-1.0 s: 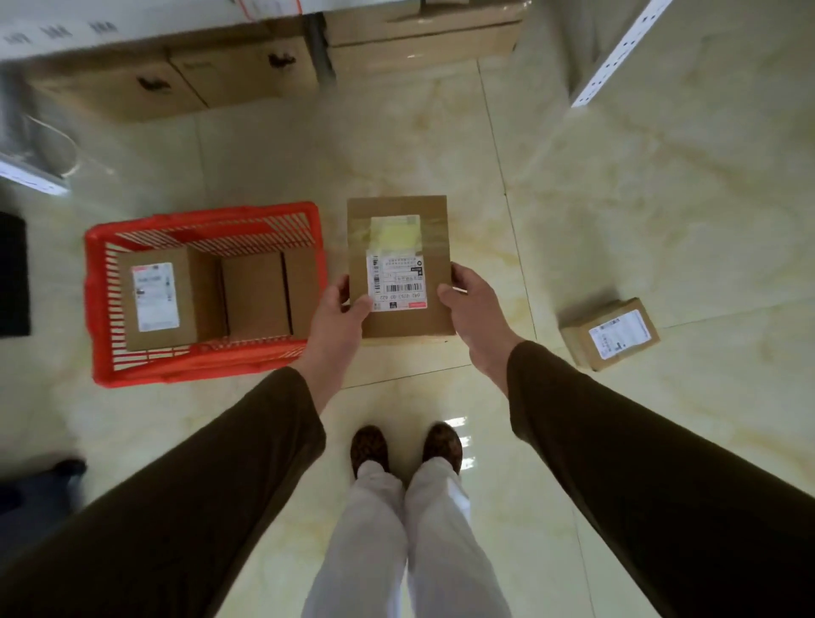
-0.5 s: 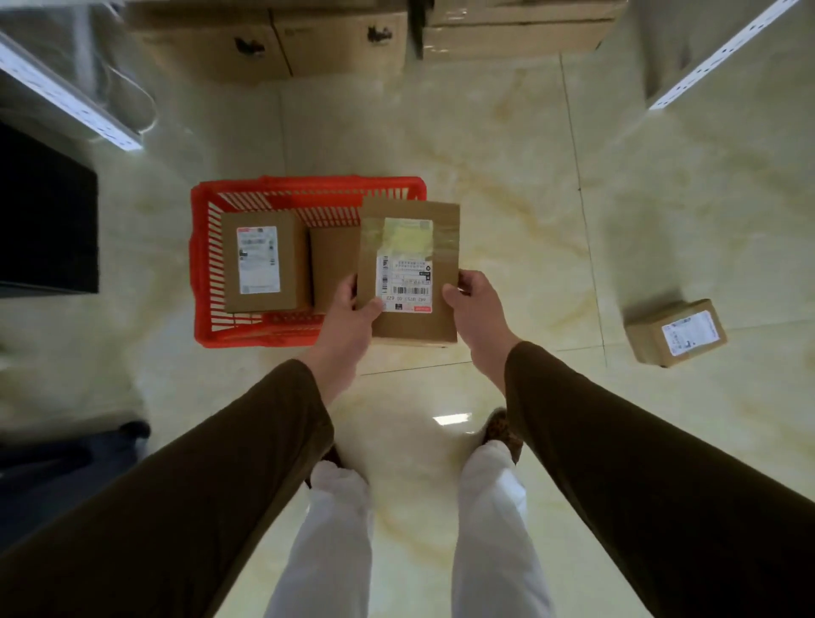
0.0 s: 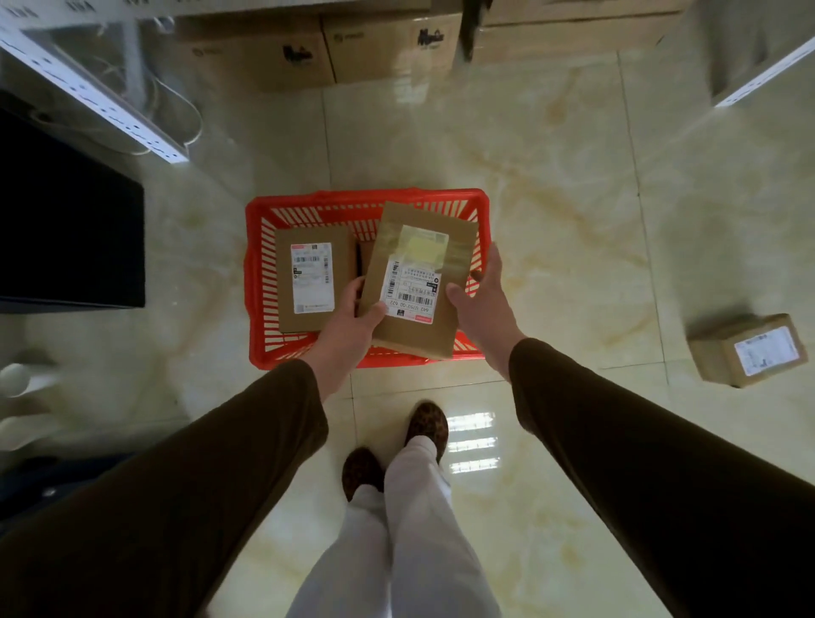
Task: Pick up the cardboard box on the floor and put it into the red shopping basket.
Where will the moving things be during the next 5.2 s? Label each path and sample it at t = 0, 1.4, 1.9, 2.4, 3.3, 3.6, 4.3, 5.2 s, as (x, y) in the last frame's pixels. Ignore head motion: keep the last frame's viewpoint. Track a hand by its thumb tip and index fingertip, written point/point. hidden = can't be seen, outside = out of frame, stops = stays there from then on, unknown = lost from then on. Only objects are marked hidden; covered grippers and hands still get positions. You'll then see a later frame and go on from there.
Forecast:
cardboard box with white and yellow label: (416, 279) (412, 281) (387, 281) stops
left hand: (382, 302)/(369, 277) (391, 246)/(403, 222) (378, 249)/(400, 221) (371, 248)/(375, 223) (468, 326)/(465, 286) (593, 391)/(581, 348) (745, 405)/(720, 372) (781, 359)/(742, 340)
right hand: (449, 284)/(489, 237) (434, 308)/(446, 316) (419, 318)/(421, 316) (402, 314)/(408, 326) (530, 354)/(531, 351) (647, 420)/(638, 415) (808, 443)/(795, 434) outside

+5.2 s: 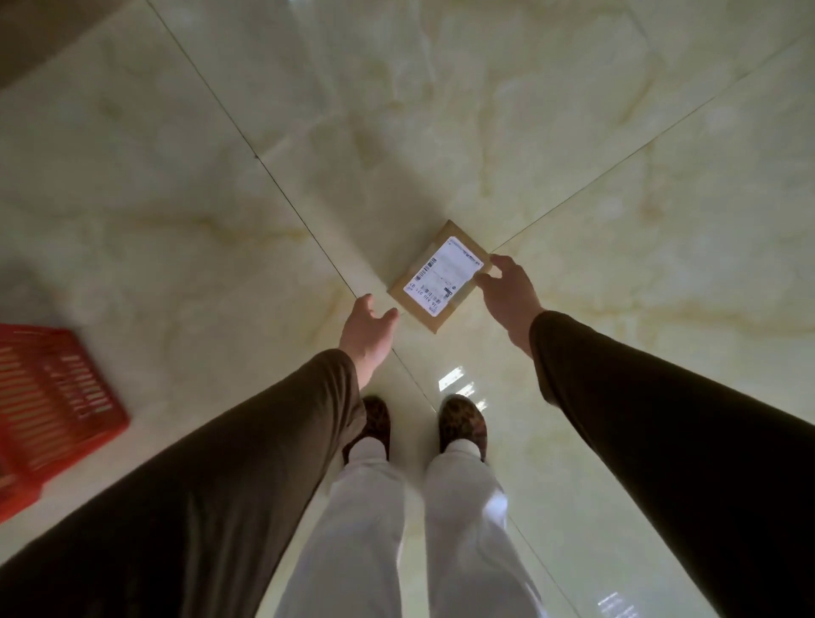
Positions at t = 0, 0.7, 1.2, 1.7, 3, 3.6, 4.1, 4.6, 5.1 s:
small cardboard box with white label: (441, 276) (422, 274) (327, 300) (120, 436) outside outside outside outside outside
left hand: (393, 307)/(369, 296) (389, 295)/(381, 287) (265, 342)/(245, 313) (17, 508)/outside outside outside outside outside outside
right hand: (480, 274)/(488, 257) (466, 250)/(460, 249) (384, 275)/(381, 267) (167, 421)/(157, 407) outside outside outside outside/(1, 468) (8, 467)/(35, 456)

